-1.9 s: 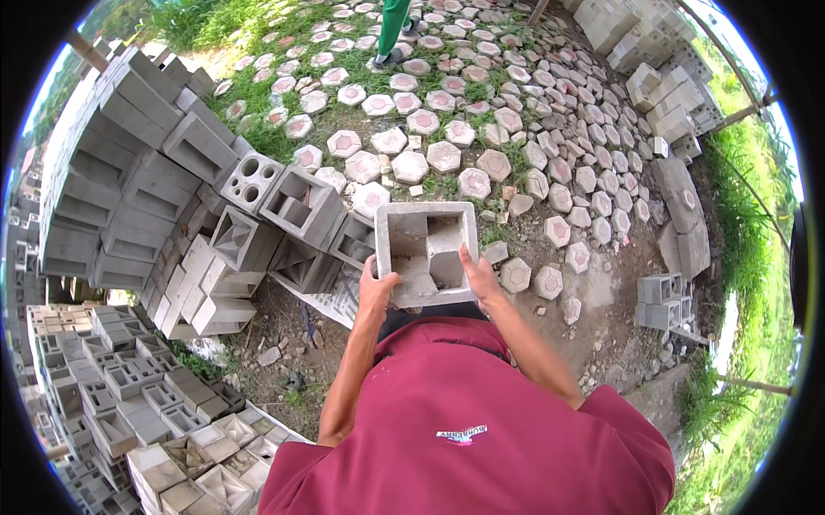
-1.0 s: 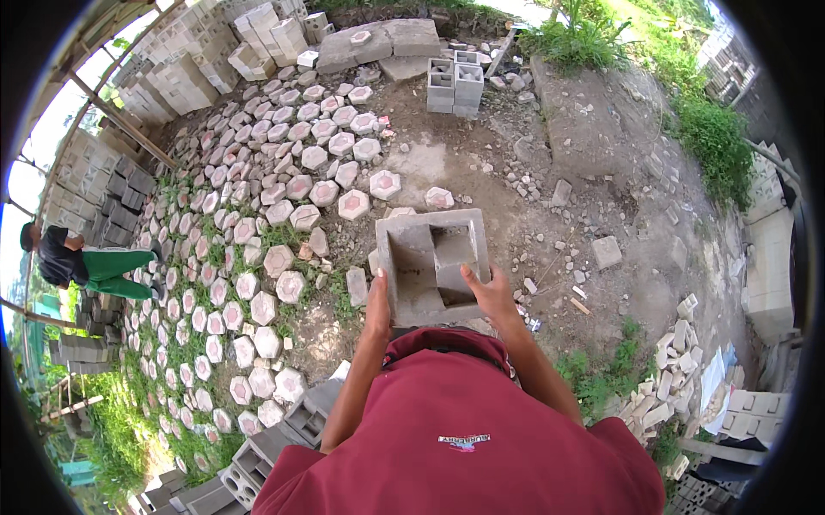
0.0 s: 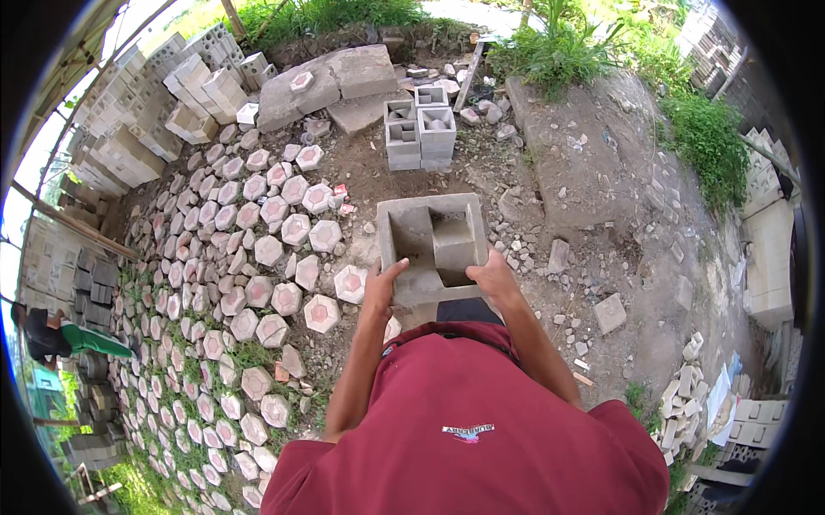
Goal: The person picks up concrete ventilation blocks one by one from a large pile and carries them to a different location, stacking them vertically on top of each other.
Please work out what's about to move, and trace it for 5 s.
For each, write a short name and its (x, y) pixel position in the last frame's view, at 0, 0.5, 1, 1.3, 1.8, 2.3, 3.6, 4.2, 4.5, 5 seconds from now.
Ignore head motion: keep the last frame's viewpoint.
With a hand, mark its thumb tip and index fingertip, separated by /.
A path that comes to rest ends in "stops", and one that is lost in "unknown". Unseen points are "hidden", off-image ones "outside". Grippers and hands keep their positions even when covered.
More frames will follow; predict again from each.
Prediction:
square concrete ventilation block with stepped recesses: (433, 247) (407, 140) (386, 116) (383, 112) (390, 133) (397, 139) (402, 123) stops
left hand: (405, 262)/(397, 253) (389, 151)/(384, 159) (371, 129)/(372, 131) (370, 127)/(372, 130) (377, 143)/(375, 144) (385, 146)/(383, 147) (386, 125)/(383, 130) (400, 74)/(404, 80) (412, 86)/(415, 95) (472, 131)/(474, 141)
right hand: (469, 269)/(468, 243) (435, 143)/(427, 131) (409, 116)/(416, 108) (402, 113)/(420, 110) (397, 142)/(396, 148) (403, 149)/(402, 156) (409, 136)/(409, 145) (429, 98)/(429, 102) (421, 109)/(429, 118) (462, 162)/(470, 173)

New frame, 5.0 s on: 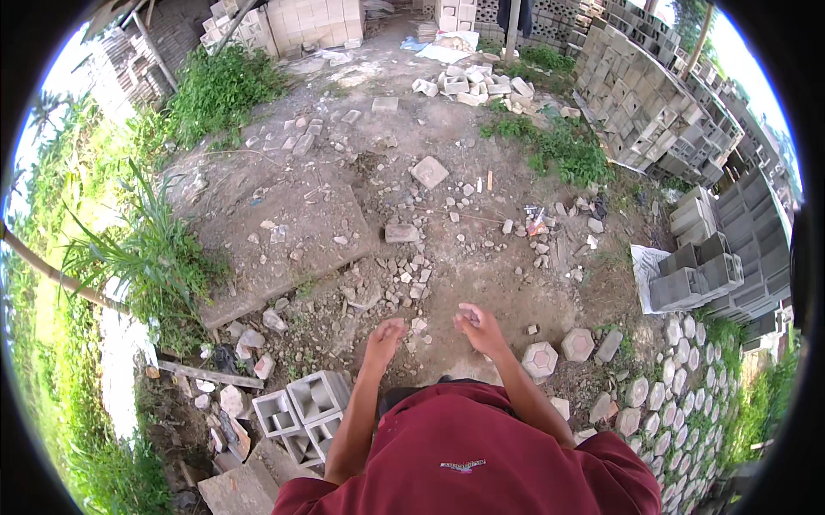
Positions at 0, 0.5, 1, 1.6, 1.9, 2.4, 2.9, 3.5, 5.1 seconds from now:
square concrete ventilation block with diamond pattern: hidden (715, 247) (715, 247) (715, 247) (715, 247) (715, 247) (715, 247) (715, 247) (714, 223)
left hand: (399, 325)/(402, 322) (484, 258)/(487, 260) (552, 196)/(554, 200) (610, 195)/(610, 201) (643, 189)/(643, 195) (669, 190)/(668, 195) (693, 191)/(691, 195) (724, 203)/(723, 207) (720, 231)/(713, 232)
right hand: (460, 318)/(461, 308) (522, 276)/(520, 274) (581, 223)/(578, 223) (637, 212)/(634, 213) (656, 218)/(653, 219) (675, 215)/(673, 216) (699, 213)/(696, 214) (724, 219)/(721, 224) (710, 220)/(706, 223)

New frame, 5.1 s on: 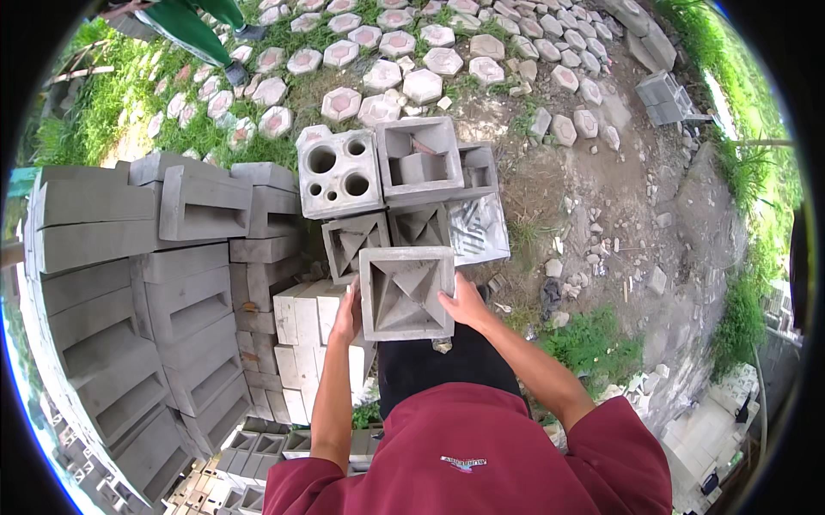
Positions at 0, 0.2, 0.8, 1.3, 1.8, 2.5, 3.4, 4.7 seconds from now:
square concrete ventilation block with diamond pattern: (407, 292) (480, 310) (624, 320) (688, 255) (712, 209) (719, 158) (711, 97) (687, 39)
left hand: (361, 286)/(371, 284) (425, 282)/(444, 279) (608, 275)/(609, 283) (689, 207)/(679, 221) (714, 165)/(706, 182) (714, 125)/(711, 136) (705, 74)/(702, 81) (684, 26)/(680, 31)
right hand: (439, 292)/(454, 279) (513, 313)/(526, 301) (661, 336)/(647, 313) (705, 286)/(693, 270) (725, 239)/(712, 232) (732, 178)/(721, 176) (722, 109)/(714, 111) (694, 48)/(693, 56)

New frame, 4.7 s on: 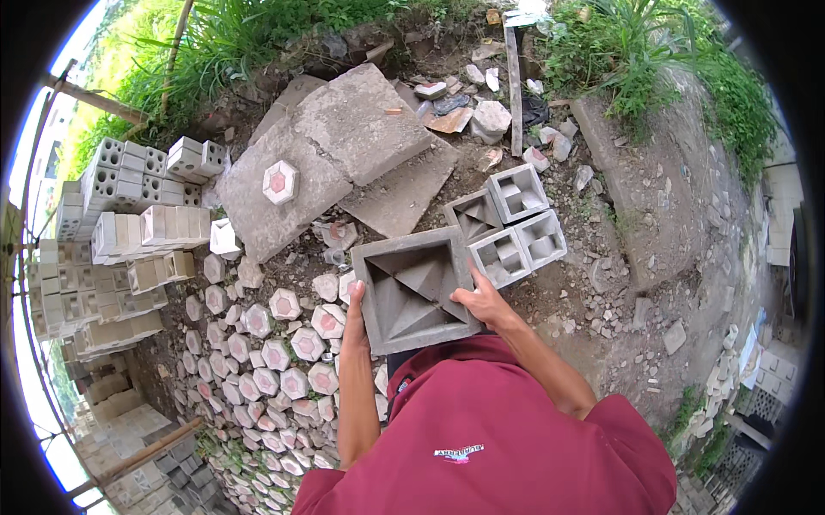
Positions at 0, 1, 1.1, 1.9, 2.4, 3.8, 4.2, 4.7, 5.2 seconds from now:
square concrete ventilation block with diamond pattern: (415, 290) (479, 213) (475, 215) (455, 214) (464, 212) (470, 218) stops
left hand: (359, 284)/(378, 278) (448, 195)/(441, 205) (444, 195)/(437, 204) (440, 199)/(438, 198) (446, 200)/(452, 198) (461, 207)/(460, 196) (480, 179)/(471, 176) (498, 185)/(487, 181) (485, 170)/(480, 182)
right hand: (456, 296)/(467, 261) (494, 239)/(508, 236) (490, 242)/(502, 236) (457, 234)/(465, 244) (456, 231)/(466, 243) (461, 236)/(453, 237) stops

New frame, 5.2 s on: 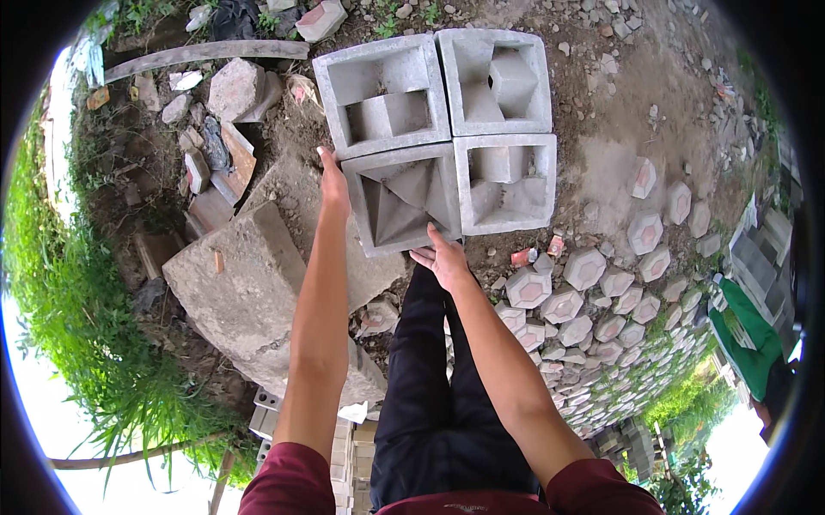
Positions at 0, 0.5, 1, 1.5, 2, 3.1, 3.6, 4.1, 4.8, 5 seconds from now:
left hand: (318, 147)/(342, 146) (344, 141)/(343, 139) (351, 153)/(335, 143) (412, 333)/(408, 295) (732, 400)/(738, 362) unknown
right hand: (432, 224)/(427, 231) (445, 221)/(456, 235) (456, 162)/(461, 156) (546, 356)/(550, 339) (707, 440)/(707, 430) unknown

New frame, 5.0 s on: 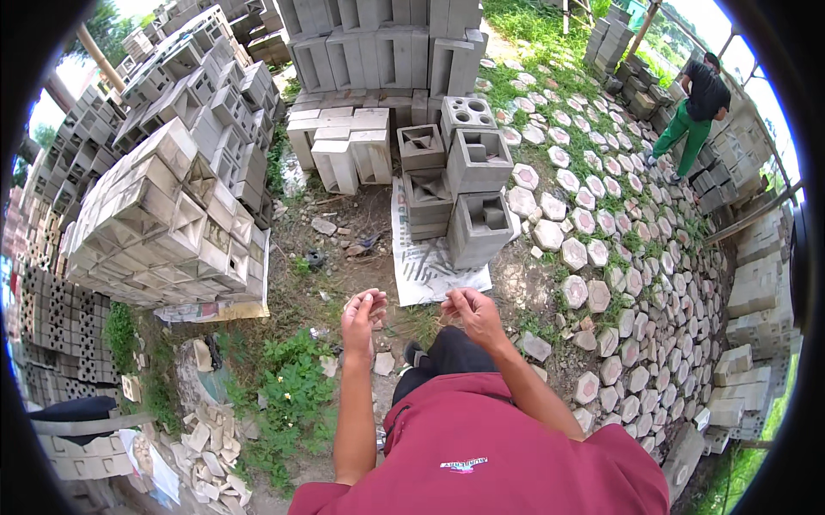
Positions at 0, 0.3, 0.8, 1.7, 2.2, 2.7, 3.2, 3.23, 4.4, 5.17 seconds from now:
square concrete ventilation block with diamond pattern: (420, 144) (420, 144) (420, 144) (420, 144) (422, 152) (416, 156) (398, 141) (397, 140) (341, 150) (417, 308)
left hand: (368, 296)/(376, 291) (357, 259)/(364, 255) (358, 131)/(365, 133) (402, 74)/(405, 81) (419, 131)/(418, 140) (421, 132)/(418, 150) unknown
right hand: (452, 297)/(445, 301) (436, 244)/(428, 254) (397, 127)/(391, 136) (420, 125)/(423, 133) (427, 161)/(433, 182) (427, 169)/(423, 188) (405, 160)/(402, 171) (403, 158)/(400, 169) (310, 183)/(332, 205) (364, 367)/(389, 368)

